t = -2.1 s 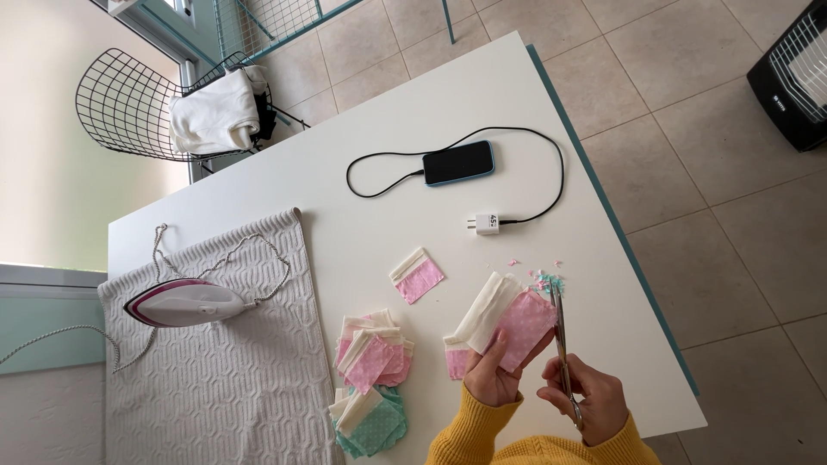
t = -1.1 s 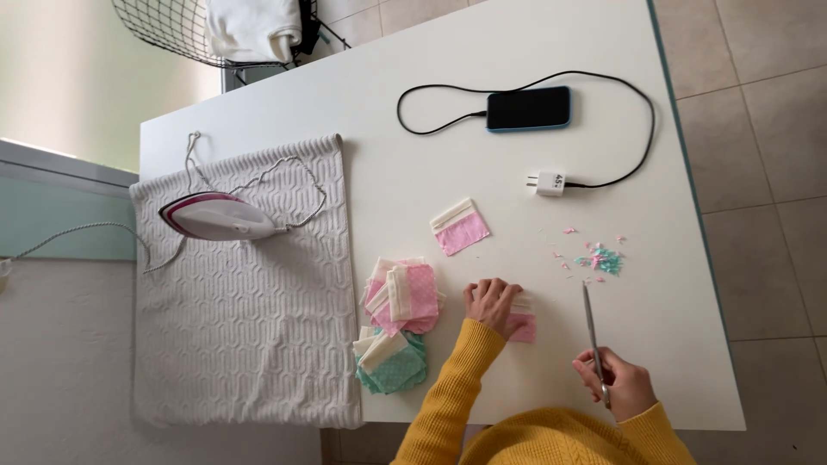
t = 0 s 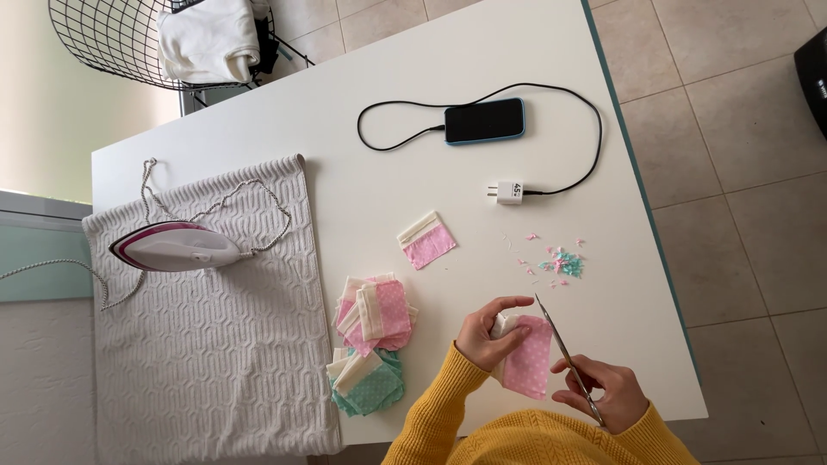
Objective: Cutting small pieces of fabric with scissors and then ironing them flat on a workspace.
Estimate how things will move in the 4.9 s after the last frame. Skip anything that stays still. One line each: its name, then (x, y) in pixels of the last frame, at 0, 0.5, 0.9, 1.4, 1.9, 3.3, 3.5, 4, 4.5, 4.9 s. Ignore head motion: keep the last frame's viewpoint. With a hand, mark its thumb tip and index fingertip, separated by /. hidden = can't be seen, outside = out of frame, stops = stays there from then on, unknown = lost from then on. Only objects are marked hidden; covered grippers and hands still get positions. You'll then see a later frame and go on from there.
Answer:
metal scissors: (569, 362) (571, 361) (590, 352) (584, 353) (583, 281) (555, 339) (556, 338) (623, 338) (616, 298) (624, 284)
pink and cream fabric pouch: (522, 353) (528, 353) (407, 323) (378, 307) stops
pink and cream fabric pouch: (426, 240) (426, 240) (426, 240) (426, 233) (518, 277) (514, 322) (515, 315) (464, 289) (478, 263) (475, 326)
left hand: (525, 330)/(529, 301) (530, 328)/(536, 302) (428, 306)/(415, 299) (439, 238)/(432, 230) (481, 275)/(487, 262) (490, 295)/(496, 290) (494, 292)/(500, 289) (464, 285)/(452, 266) (471, 271)/(473, 261) (477, 310)/(474, 300)
right hand: (553, 396)/(557, 366) (555, 393)/(561, 373) (570, 379)/(579, 368) (561, 374)/(574, 363) (540, 313)/(554, 301) (531, 371)/(544, 357) (532, 366)/(545, 361) (593, 363)/(604, 339) (620, 340)/(629, 303) (622, 328)/(627, 289)

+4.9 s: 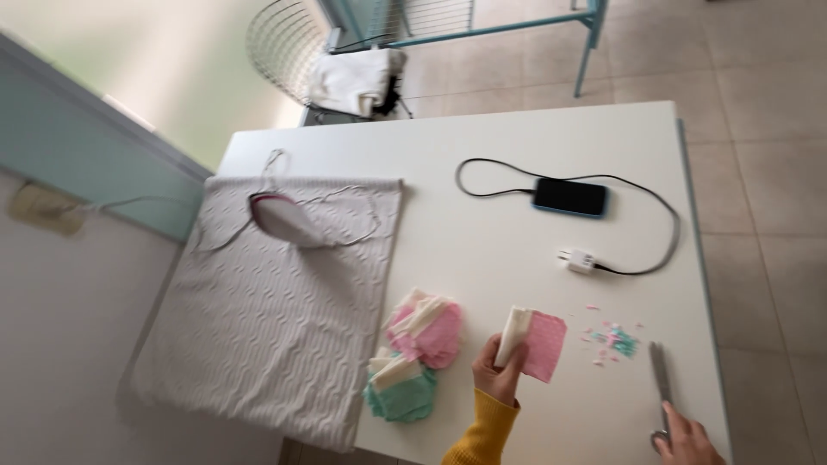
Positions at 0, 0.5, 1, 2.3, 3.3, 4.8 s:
pink and cream fabric pouch: (531, 342) (397, 339) (250, 330) (199, 323) (175, 327) (238, 344)
left hand: (523, 347)/(522, 340) (379, 364)/(379, 340) (237, 353)/(255, 326) (221, 320)/(210, 319) (198, 320)/(189, 311) (215, 337)/(220, 345)
right hand: (655, 440)/(667, 400) (405, 367)/(413, 347) (276, 353)/(281, 341) (223, 349)/(213, 329) (208, 342)/(206, 324) (302, 336)/(278, 351)

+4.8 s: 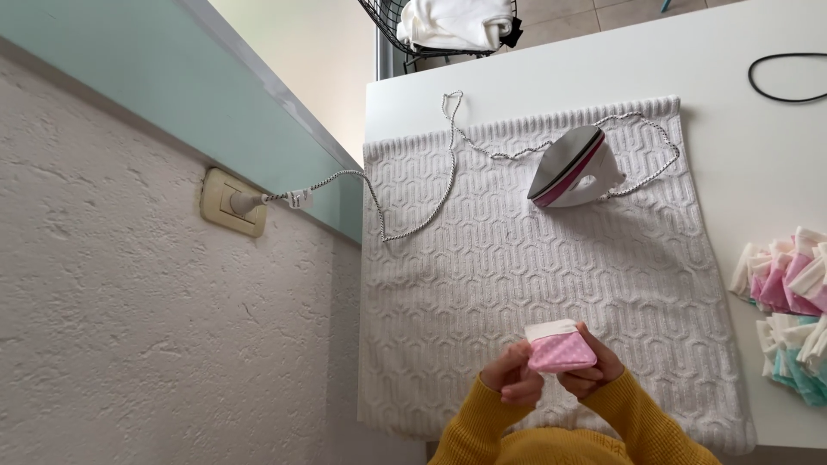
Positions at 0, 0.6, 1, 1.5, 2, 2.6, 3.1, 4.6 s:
pink and cream fabric pouch: (560, 346) (562, 349) (564, 352) (556, 356) (554, 374) (532, 342) (537, 349) (541, 337)
left hand: (521, 343)/(543, 352) (520, 340)/(547, 351) (522, 342)/(543, 355) (516, 338)/(539, 353) (516, 329)/(527, 365) (525, 341)/(526, 323) (547, 345)/(541, 321) (509, 320)/(509, 312)
right hand: (585, 322)/(565, 346) (588, 327)/(580, 357) (582, 327)/(577, 356) (579, 331)/(546, 355) (573, 338)/(569, 358) (557, 369)/(556, 354) (555, 342)/(556, 330) (564, 331)/(564, 322)

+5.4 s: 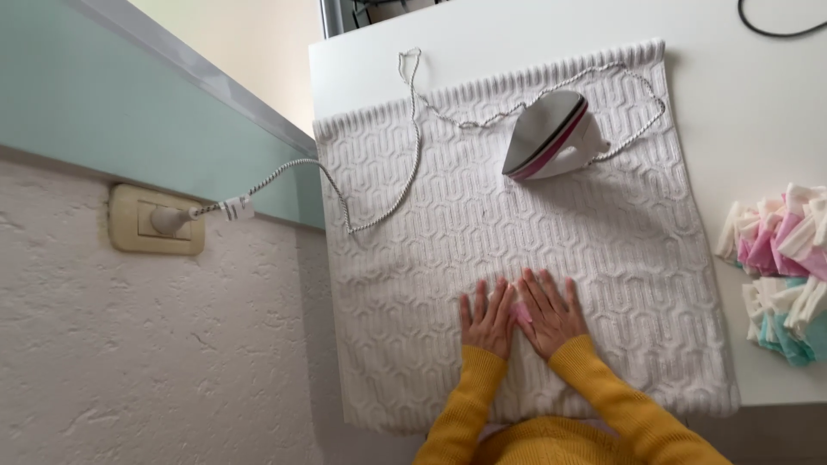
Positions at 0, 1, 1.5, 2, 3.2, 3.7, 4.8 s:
pink and cream fabric pouch: (521, 313) (489, 295) (450, 328) stops
white and magenta iron: (553, 137) (528, 148) (521, 283) (507, 302) (506, 281) (496, 305) (501, 294)
left hand: (516, 314)/(507, 286) (483, 287)/(467, 288) (461, 313)/(440, 299) (455, 320)/(450, 319) (469, 325)/(466, 314) (444, 326)/(448, 323) (462, 327)/(460, 315)
right hand: (518, 319)/(522, 280) (540, 160)/(549, 140) (508, 291)/(527, 270) (496, 300)/(515, 288) (494, 276)/(515, 262) (481, 300)/(499, 284) (489, 290)/(509, 277)

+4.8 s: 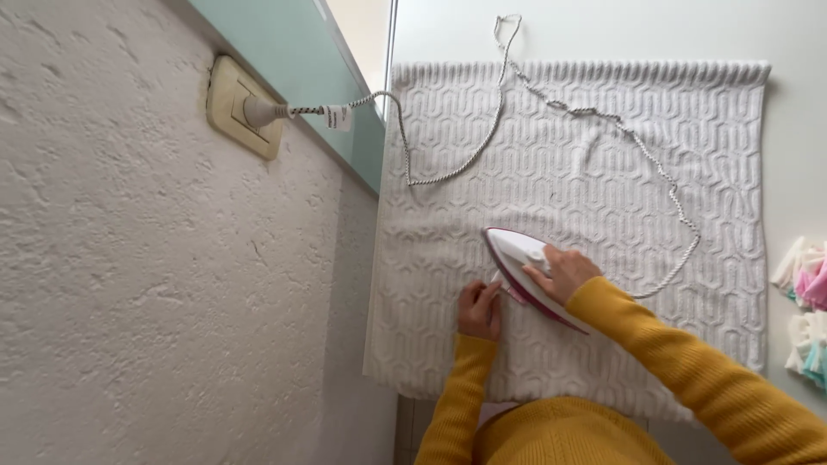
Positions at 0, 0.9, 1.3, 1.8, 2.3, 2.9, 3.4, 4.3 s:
pink and cream fabric pouch: (508, 288) (508, 288) (545, 262) (547, 263) (568, 255) (569, 264) stops
white and magenta iron: (540, 274) (558, 263) (596, 241) (592, 241) (592, 235) (595, 234) (534, 267) (539, 275)
left hand: (492, 298)/(494, 285) (499, 286)/(488, 275) (523, 271)/(503, 258) (515, 269)/(500, 263) (528, 272)/(526, 265) (561, 310)/(551, 267) (513, 333)/(481, 303) (514, 333)/(480, 302)
right hand: (528, 269)/(547, 261) (547, 255)/(566, 251) (590, 238)/(608, 215) (611, 258)/(606, 201) (592, 244)/(611, 197) (588, 228)/(612, 215) (526, 287)/(552, 266) (525, 287)/(555, 275)

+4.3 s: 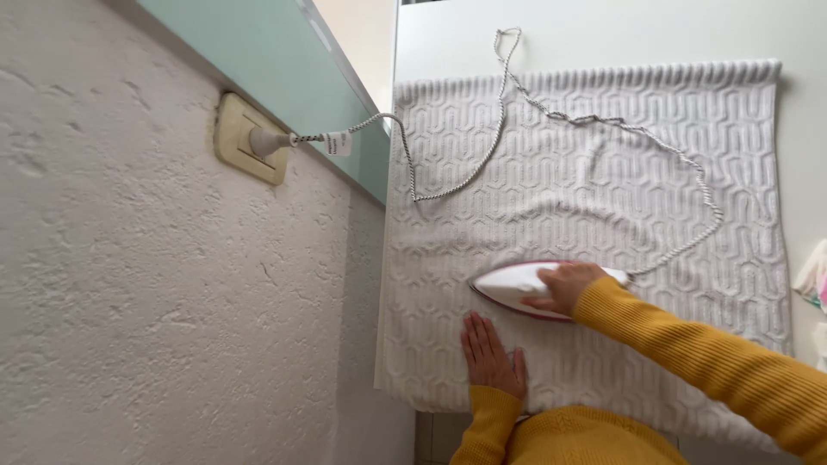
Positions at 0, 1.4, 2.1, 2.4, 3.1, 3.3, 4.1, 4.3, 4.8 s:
pink and cream fabric pouch: (565, 288) (565, 288) (565, 288) (565, 288) (565, 288) (565, 288) (565, 288) (565, 288) (591, 279)
white and magenta iron: (540, 289) (569, 303) (596, 301) (595, 300) (579, 293) (573, 290) (565, 292) (568, 289) (611, 243)
left hand: (518, 349)/(481, 320) (522, 347)/(483, 319) (521, 281)/(507, 277) (513, 278)/(503, 274) (481, 291)/(478, 277) (476, 294)/(473, 276) (446, 304)/(439, 294) (472, 297)/(466, 284) (525, 283)/(513, 277)
right hand: (526, 303)/(556, 289) (552, 314)/(580, 299) (588, 313)/(613, 299) (586, 316)/(610, 297) (567, 308)/(593, 293) (558, 302)/(586, 288) (548, 309)/(573, 296) (552, 305)/(578, 293) (594, 246)/(620, 239)

